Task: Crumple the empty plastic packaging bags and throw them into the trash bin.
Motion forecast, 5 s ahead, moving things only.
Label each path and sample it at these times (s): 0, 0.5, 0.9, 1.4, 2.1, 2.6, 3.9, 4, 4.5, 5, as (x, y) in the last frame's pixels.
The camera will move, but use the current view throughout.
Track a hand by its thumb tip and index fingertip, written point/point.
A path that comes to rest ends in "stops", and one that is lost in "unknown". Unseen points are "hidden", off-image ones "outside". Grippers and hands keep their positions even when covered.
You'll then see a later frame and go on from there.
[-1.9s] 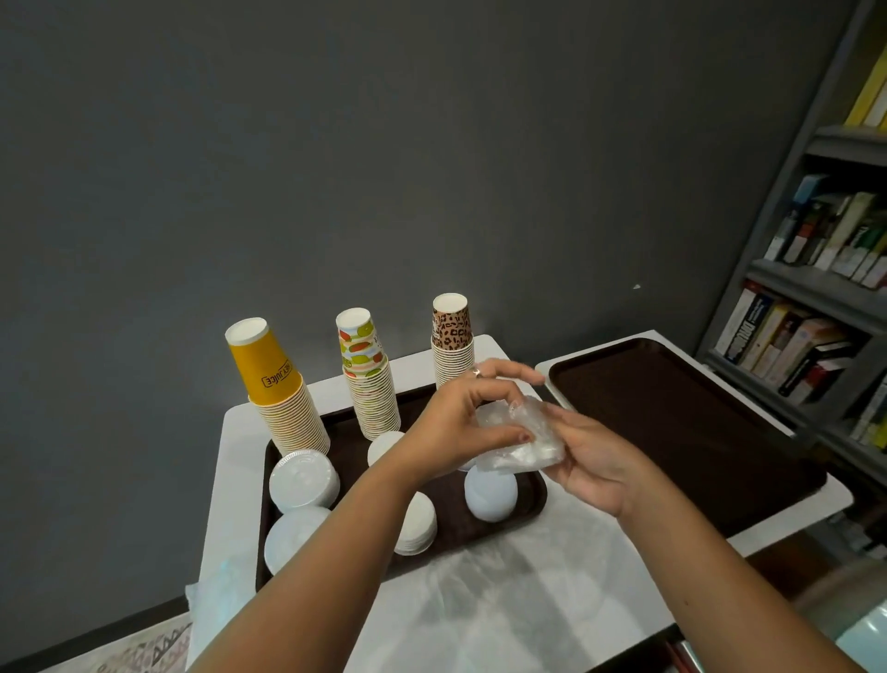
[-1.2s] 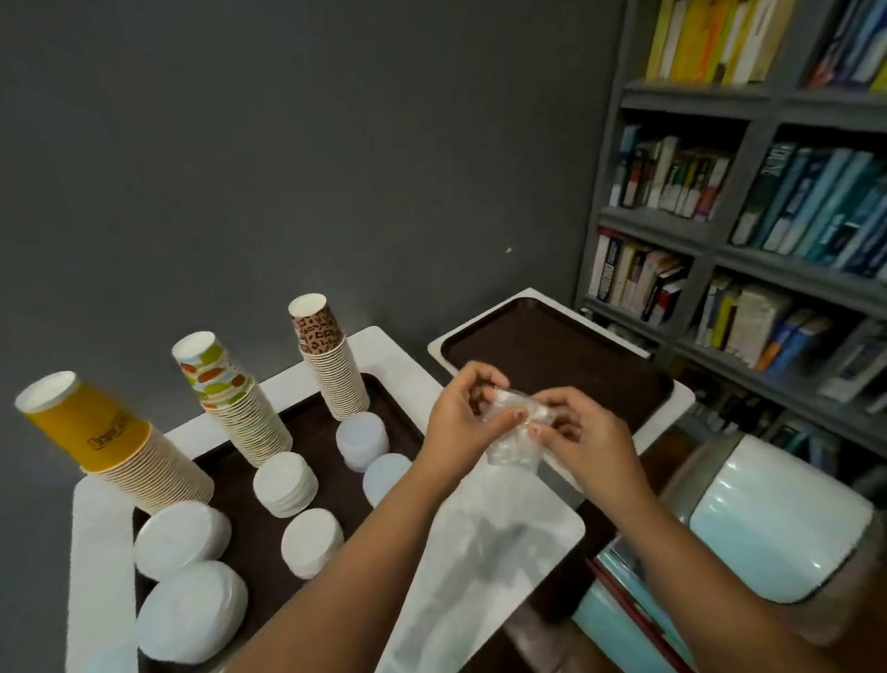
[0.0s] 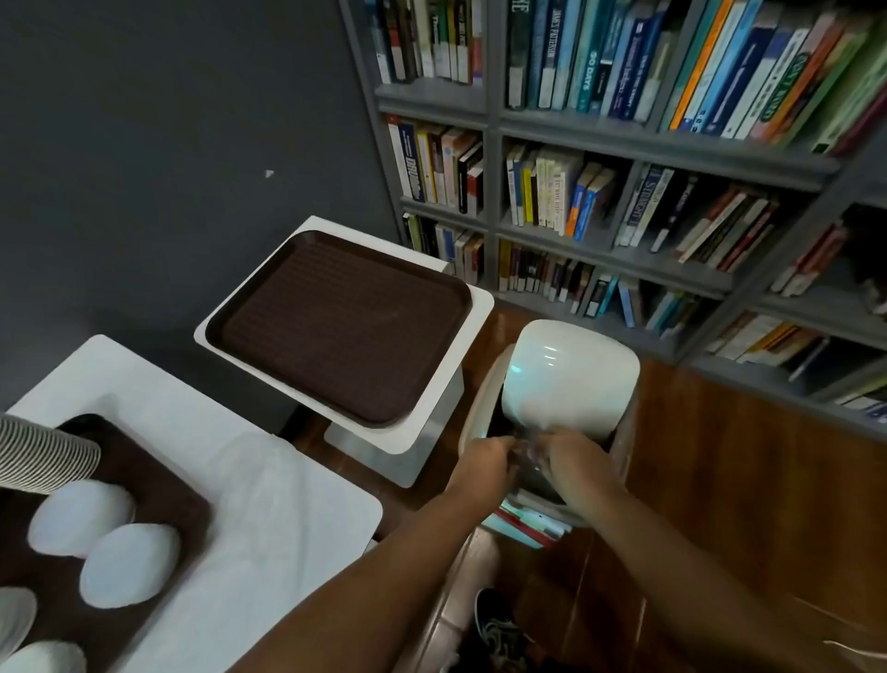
medium translucent plastic bag: (256, 513) (256, 513) (256, 513) (256, 513) (267, 576) (209, 615) outside outside outside outside
white swing lid of the trash bin: (568, 379) (553, 407) stops
left hand: (514, 460)/(523, 444) (449, 436)/(452, 427) (254, 522)/(255, 502) outside/(149, 642) outside/(145, 653) (95, 667)/(69, 645) outside outside outside outside
right hand: (541, 458)/(545, 468) (444, 435)/(445, 427) (297, 500)/(292, 497) (217, 600)/(205, 561) (258, 521)/(252, 450) (108, 548)/(142, 529) outside outside outside outside

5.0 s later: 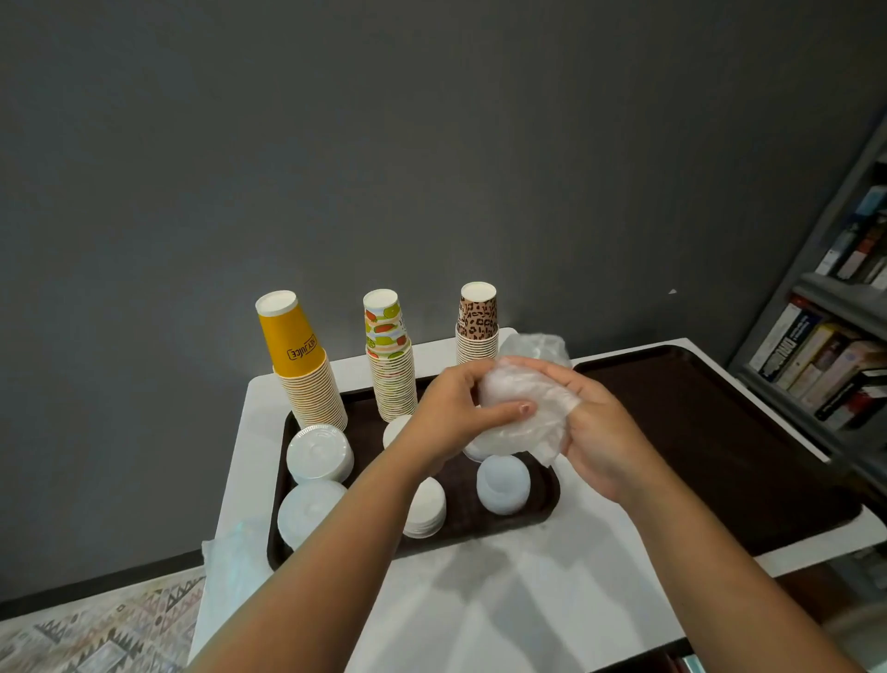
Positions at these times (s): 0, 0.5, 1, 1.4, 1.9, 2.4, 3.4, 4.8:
medium translucent plastic bag: (524, 402) (501, 387) (565, 426) (646, 458) (870, 595) outside hidden hidden
left hand: (535, 409)/(524, 378) (510, 388)/(488, 369) (567, 421)/(557, 385) (633, 458)/(630, 442) (858, 602)/(862, 573) outside (717, 534)/(718, 508) (253, 567)/(197, 563)
right hand: (523, 400)/(497, 363) (492, 427)/(504, 357) (558, 422)/(562, 387) (651, 460)/(667, 438) outside outside (759, 543)/(743, 521) (316, 589)/(293, 543)

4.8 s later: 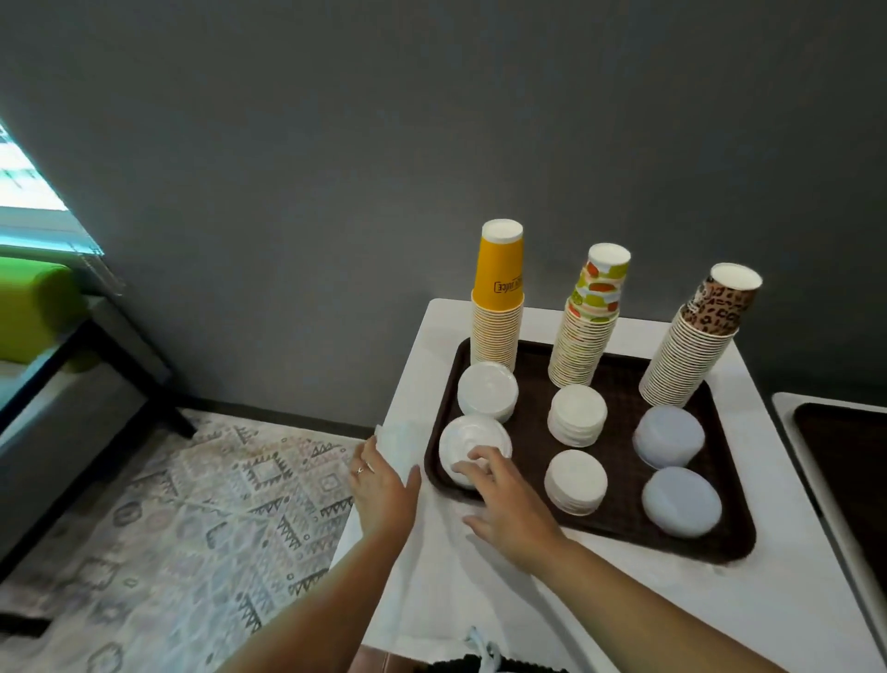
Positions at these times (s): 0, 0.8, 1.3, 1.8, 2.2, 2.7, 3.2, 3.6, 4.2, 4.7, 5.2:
large translucent plastic bag: (443, 562) (427, 560) (433, 551) (425, 543) (415, 551) (410, 535) (374, 493) (335, 428) (419, 395) (663, 341) (661, 408)
left hand: (412, 464)/(370, 440) (389, 471)/(387, 472) (388, 455)/(397, 464) (385, 420)/(392, 430) (385, 441)/(312, 447) (354, 432)/(367, 441) (309, 361)/(308, 384) (290, 270)/(293, 265) (503, 218)/(512, 225) (581, 211)/(516, 181) (602, 311)/(613, 323)
right hand: (463, 511)/(452, 461) (469, 482)/(454, 441) (453, 477)/(434, 445) (457, 509)/(438, 490) (475, 521)/(458, 520) (472, 513)/(457, 508) (475, 543)/(461, 522) (478, 509)/(451, 482) (443, 437)/(446, 363) (669, 344)/(659, 337) (746, 364)/(766, 337)

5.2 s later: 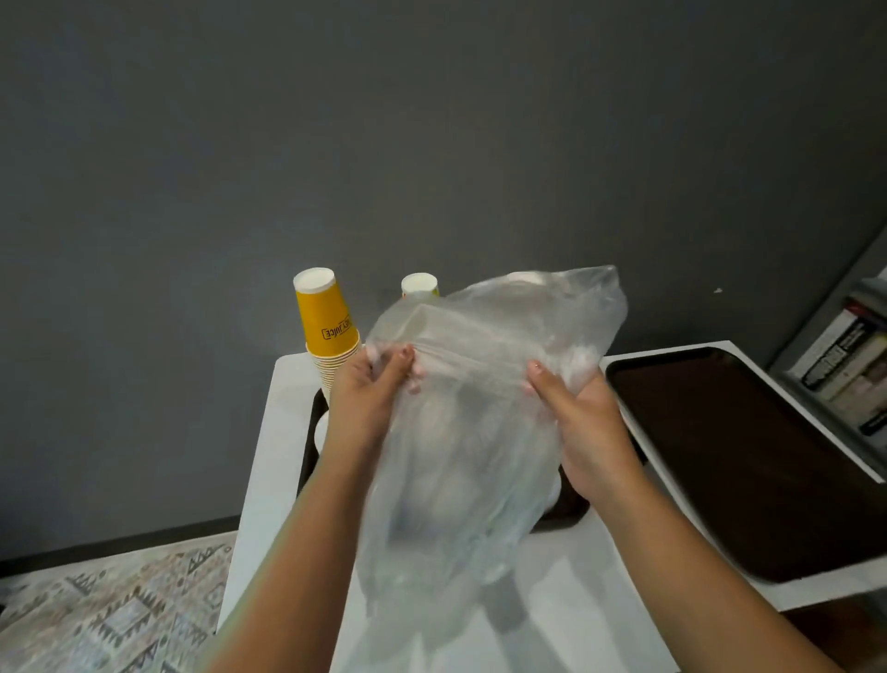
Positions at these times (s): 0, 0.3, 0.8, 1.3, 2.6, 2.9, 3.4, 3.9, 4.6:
large translucent plastic bag: (471, 423) (489, 420) (493, 398) (527, 435) (537, 474) (566, 423) (599, 394) (597, 417) (628, 401)
left hand: (406, 348)/(417, 356) (415, 350)/(383, 303) (406, 340)/(410, 337) (498, 327)/(522, 312) (551, 456)/(572, 367) (548, 400)/(551, 384) (572, 403)/(565, 378) (594, 423)/(559, 412) (649, 416)/(607, 359)
right hand: (526, 364)/(540, 336) (593, 355)/(605, 311) (602, 390)/(604, 386) (550, 454)/(546, 347) (562, 439)/(540, 417) (569, 441)/(623, 347) (596, 433)/(602, 404) (599, 422)/(606, 396) (621, 416)/(618, 407)

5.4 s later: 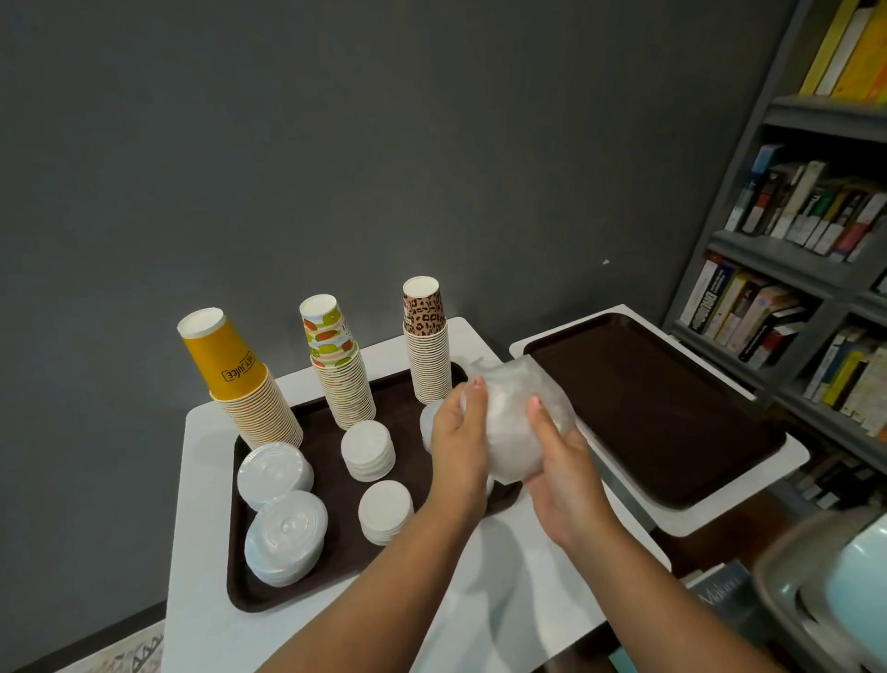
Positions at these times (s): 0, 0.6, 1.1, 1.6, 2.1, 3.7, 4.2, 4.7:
large translucent plastic bag: (510, 416) (571, 407) (624, 433) (741, 485) (881, 536) (849, 623) (869, 642) outside
white swing lid of the trash bin: (856, 583) (856, 583) (856, 583) (856, 583) (856, 583) outside outside outside
left hand: (479, 379)/(501, 389) (577, 404)/(545, 356) (587, 398)/(582, 418) (718, 443)/(716, 452) outside (829, 616)/(828, 611) (812, 625)/(801, 629) (871, 615)/(869, 610)
right hand: (528, 398)/(515, 385) (558, 406)/(544, 405) (625, 442)/(653, 394) (727, 501)/(718, 485) (871, 509)/(851, 498) (845, 634)/(830, 631) (837, 647)/(829, 652) (886, 624)/(870, 625)

